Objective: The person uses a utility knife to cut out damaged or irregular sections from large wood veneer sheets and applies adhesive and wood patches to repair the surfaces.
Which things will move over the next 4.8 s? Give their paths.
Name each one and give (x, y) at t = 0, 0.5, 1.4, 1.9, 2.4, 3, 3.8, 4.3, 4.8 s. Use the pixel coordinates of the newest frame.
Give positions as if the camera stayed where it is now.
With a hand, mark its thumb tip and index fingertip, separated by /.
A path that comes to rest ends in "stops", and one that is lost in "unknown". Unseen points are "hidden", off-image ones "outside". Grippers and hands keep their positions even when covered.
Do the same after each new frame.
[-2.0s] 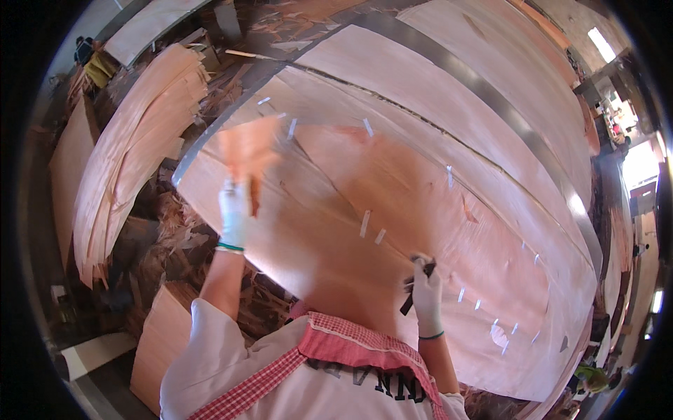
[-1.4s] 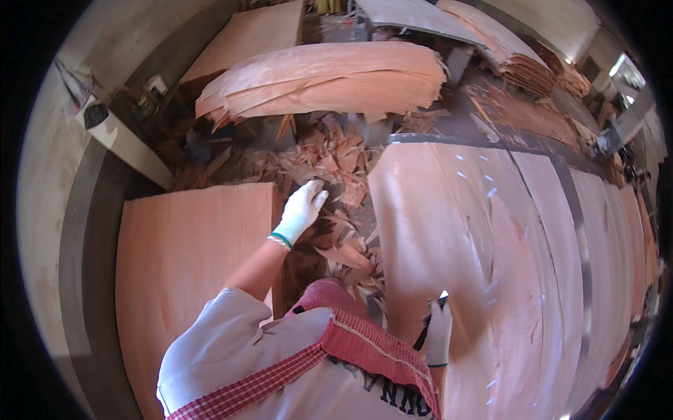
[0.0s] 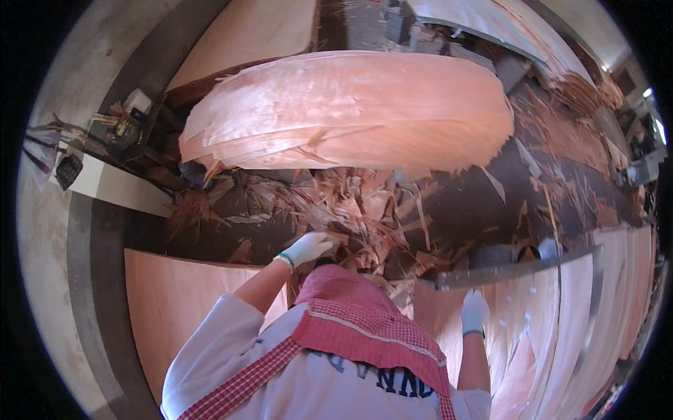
black utility knife: hidden hidden (412, 278) (370, 359) (328, 409) outside outside outside outside
long veneer strip: (342, 103) (342, 103) (390, 104) (441, 91) (525, 152) (552, 412) hidden outside outside
left hand: (331, 244)/(329, 240) (296, 131)/(297, 127) (273, 59)/(270, 59) (432, 33)/(435, 29) (654, 251)/(659, 253) unknown
right hand: (471, 291)/(474, 298) (469, 288)/(474, 293) (406, 277)/(410, 281) (365, 358)/(365, 359) (319, 405)/(316, 404) outside outside outside outside

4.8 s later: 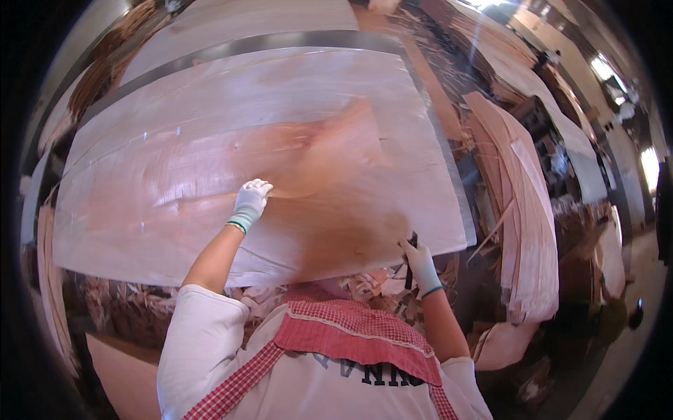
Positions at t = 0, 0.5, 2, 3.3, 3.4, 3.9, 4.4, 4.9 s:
black utility knife: (410, 260) (382, 198) (329, 149) (381, 141) (416, 162) (432, 129) (467, 186) (462, 204)
long veneer strip: (247, 168) (253, 163) (273, 154) (273, 154) (273, 154) (308, 146) (302, 164) (305, 192)
left hand: (265, 196)/(271, 188) (264, 195)/(268, 191) (278, 143)/(271, 130) (290, 142)/(280, 132) (288, 143)/(279, 131) (285, 146)/(281, 138) (283, 145)/(282, 141) (266, 182)/(263, 184)
right hand: (402, 239)/(401, 247) (376, 165)/(377, 172) (334, 153)/(339, 152) (384, 147)/(383, 143) (415, 159)/(414, 152) (422, 135)/(428, 130) (459, 182)/(461, 178) (455, 206)/(457, 206)

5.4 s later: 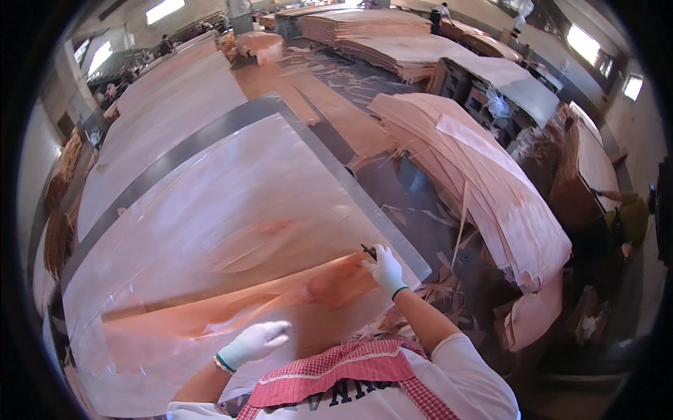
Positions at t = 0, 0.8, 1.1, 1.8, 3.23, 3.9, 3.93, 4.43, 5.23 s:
black utility knife: (369, 252) hidden hidden (452, 183) (360, 101) (349, 140) (349, 142) (341, 170) (327, 160)
long veneer strip: (252, 310) (266, 301) stops
white paper tape strip: hidden hidden hidden hidden (340, 111) (347, 163) (345, 167) (342, 170) (333, 178)
left hand: (284, 342)/(287, 328) (447, 271)/(444, 263) (447, 246)/(444, 241) (374, 175)/(369, 178) (366, 110)/(358, 113) (338, 190)/(340, 194) (335, 193)/(336, 198) (367, 223)/(365, 231) (334, 187)/(332, 196)
right hand: (363, 262)/(372, 250) (496, 303)/(492, 311) (483, 257)/(482, 262) (448, 184)/(450, 190) (359, 105)/(350, 106) (355, 121)/(355, 122) (351, 121)/(350, 121) (339, 175)/(337, 176) (329, 163)/(329, 164)

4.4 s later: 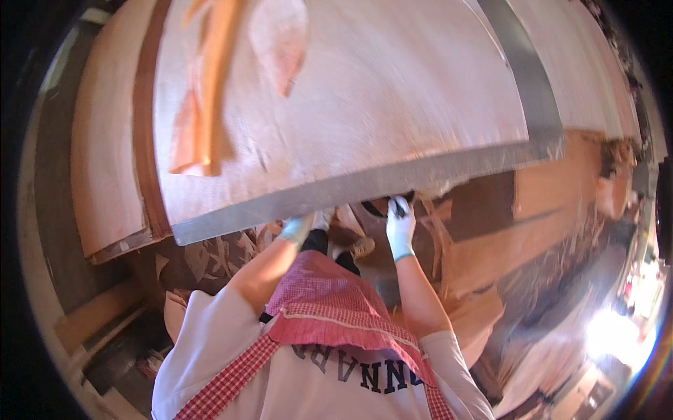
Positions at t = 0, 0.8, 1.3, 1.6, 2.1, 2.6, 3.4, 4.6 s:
black utility knife: (399, 208) (387, 178) (365, 127) (360, 120) (335, 48) (383, 51) outside (319, 24)
white paper tape strip: (393, 208) (335, 176) (314, 121) (299, 101) (318, 74) (327, 68) outside hidden
left hand: (312, 213)/(308, 206) (308, 165)/(297, 158) (273, 114)/(257, 109) (262, 86)/(257, 79) (303, 101)/(264, 84) (250, 91)/(241, 75) outside (294, 31)/(293, 17)
right hand: (391, 201)/(393, 198) (379, 179)/(380, 180) (355, 129)/(361, 133) (333, 112)/(340, 116) (334, 57)/(340, 52) (358, 59)/(365, 63) outside (309, 32)/(319, 35)

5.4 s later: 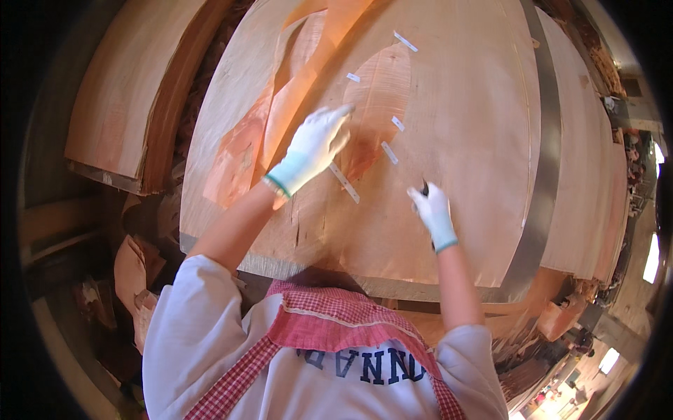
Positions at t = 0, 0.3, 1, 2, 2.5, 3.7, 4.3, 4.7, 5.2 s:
black utility knife: (424, 190) (391, 242) (361, 259) (315, 239) (286, 226) outside hidden hidden hidden
long veneer strip: (289, 84) (289, 84) (308, 50) outside (224, 5) outside outside outside outside
left hand: (348, 133)/(353, 109) (301, 127)/(298, 102) (272, 133)/(266, 113) (112, 75)/(120, 65) (105, 32)/(112, 25) unknown
right hand: (408, 190)/(415, 198) (375, 220)/(378, 224) (348, 252)/(349, 255) (368, 305)/(360, 300) (321, 197)/(318, 196) outside unknown

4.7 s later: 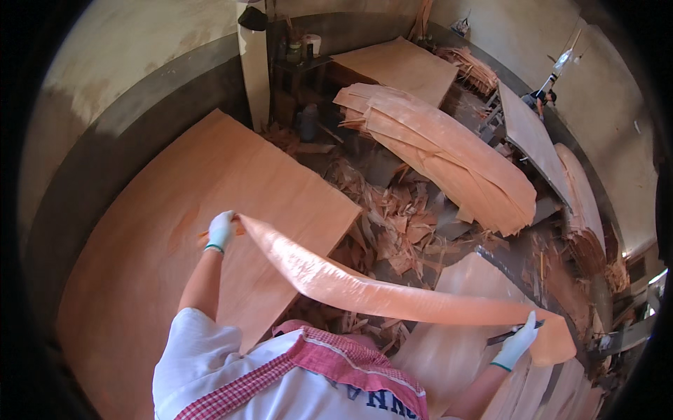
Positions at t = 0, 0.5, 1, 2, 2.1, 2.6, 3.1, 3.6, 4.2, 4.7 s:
black utility knife: (511, 334) (531, 218) (538, 166) hidden hidden (401, 86) (352, 63) (310, 48) hidden hidden
long veneer strip: (373, 296) (420, 209) (452, 126) (421, 129) stops
green bottle lid: hidden hidden hidden (297, 43) (297, 43) (297, 43) (297, 43) (297, 43) (308, 38) (322, 60)
left hand: (236, 222)/(236, 218) (323, 133)/(324, 131) (391, 65)/(393, 62) (353, 179)/(350, 182) (347, 164)/(344, 170) (300, 111)/(296, 113) (289, 84)/(286, 88) (292, 51)/(290, 55) (305, 36)/(304, 33) (300, 53)/(293, 46)
right hand: (535, 313)/(532, 312) (534, 207)/(533, 210) (546, 152)/(547, 158) (494, 165)/(492, 168) (491, 147)/(489, 151) (400, 74)/(398, 78) (345, 56)/(345, 59) (306, 47)/(310, 50) (314, 42)/(311, 44) (329, 56)/(322, 61)

